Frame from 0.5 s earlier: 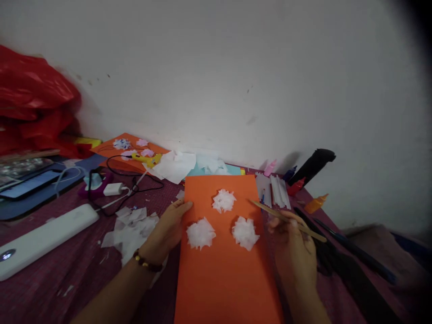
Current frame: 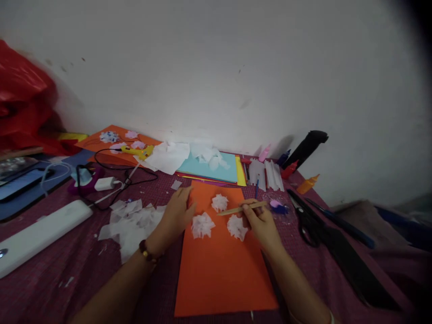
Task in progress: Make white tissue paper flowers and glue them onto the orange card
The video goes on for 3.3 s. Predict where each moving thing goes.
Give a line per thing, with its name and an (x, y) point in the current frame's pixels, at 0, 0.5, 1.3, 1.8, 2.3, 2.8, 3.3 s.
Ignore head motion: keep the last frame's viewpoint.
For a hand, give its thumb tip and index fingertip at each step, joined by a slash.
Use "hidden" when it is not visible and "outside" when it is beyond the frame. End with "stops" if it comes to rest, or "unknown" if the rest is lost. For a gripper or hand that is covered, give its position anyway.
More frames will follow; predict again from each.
wooden stick: (242, 209) (230, 209) (228, 211) (226, 212) (231, 215) (233, 215) (237, 211)
right hand: (244, 204)/(242, 207) (233, 205)/(229, 208) (228, 207)/(227, 212) (226, 207)/(226, 213) (233, 210)/(229, 215) (234, 212)/(230, 214) (241, 207)/(238, 209)

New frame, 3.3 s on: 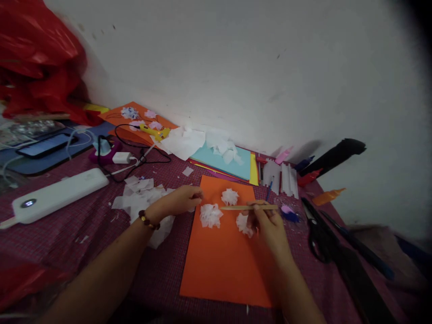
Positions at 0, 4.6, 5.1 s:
left hand: (200, 200)/(201, 205) (144, 157)/(153, 155) (155, 163)/(155, 166)

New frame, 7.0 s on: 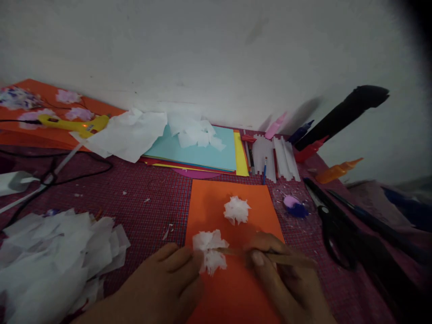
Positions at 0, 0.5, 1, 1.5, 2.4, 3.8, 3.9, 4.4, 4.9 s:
wooden stick: (265, 257) (268, 254) (261, 256) (261, 256) (291, 268) (249, 261) (261, 261) (272, 248) (254, 255)
left hand: (198, 295)/(200, 287) (203, 298)/(202, 292) (201, 287)/(202, 273) (203, 284)/(208, 272) (201, 248)/(203, 251) (189, 223)/(197, 229) (188, 224)/(198, 229) stops
right hand: (255, 251)/(246, 264) (261, 250)/(253, 263) (255, 252)/(251, 271) (254, 252)/(248, 270) (276, 258)/(270, 279) (235, 255)/(230, 273) (246, 253)/(243, 273) (263, 240)/(258, 258) (246, 249)/(247, 274)

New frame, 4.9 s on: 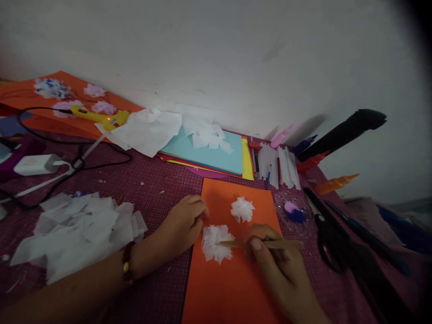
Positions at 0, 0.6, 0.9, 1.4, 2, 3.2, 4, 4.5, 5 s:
orange card with white tissue flowers: (238, 262) (238, 262) (238, 262) (238, 262) (238, 262) (238, 262) (238, 262) (238, 262) (234, 244)
wooden stick: (261, 245) (268, 242) (261, 247) (262, 246) (257, 245) (306, 223) (317, 214) (340, 320) (344, 323)
left hand: (196, 218)/(206, 222) (196, 218)/(206, 222) (197, 218)/(206, 222) (196, 219)/(206, 224) (197, 220)/(205, 224) (198, 211)/(204, 216) (177, 221)/(178, 229) outside/(166, 306) outside/(223, 314)
right hand: (254, 239)/(254, 260) (263, 237)/(259, 253) (253, 243)/(249, 260) (257, 242)/(254, 259) (251, 240)/(250, 257) (299, 218)/(290, 217) (325, 217)/(300, 204) outside/(340, 302) outside/(353, 321)

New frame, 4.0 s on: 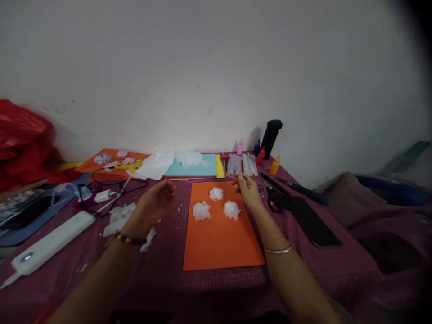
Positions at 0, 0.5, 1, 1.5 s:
orange card with white tissue flowers: (219, 221) (219, 221) (212, 212) (203, 176)
wooden stick: (240, 179) (257, 222) (258, 222) hidden
left hand: (171, 187)/(173, 191) (173, 232)/(174, 226) (191, 232)/(197, 223) (177, 198)/(183, 191)
right hand: (239, 178)/(234, 178) (267, 222)/(259, 216) (271, 228)/(264, 221) (238, 186)/(232, 183)

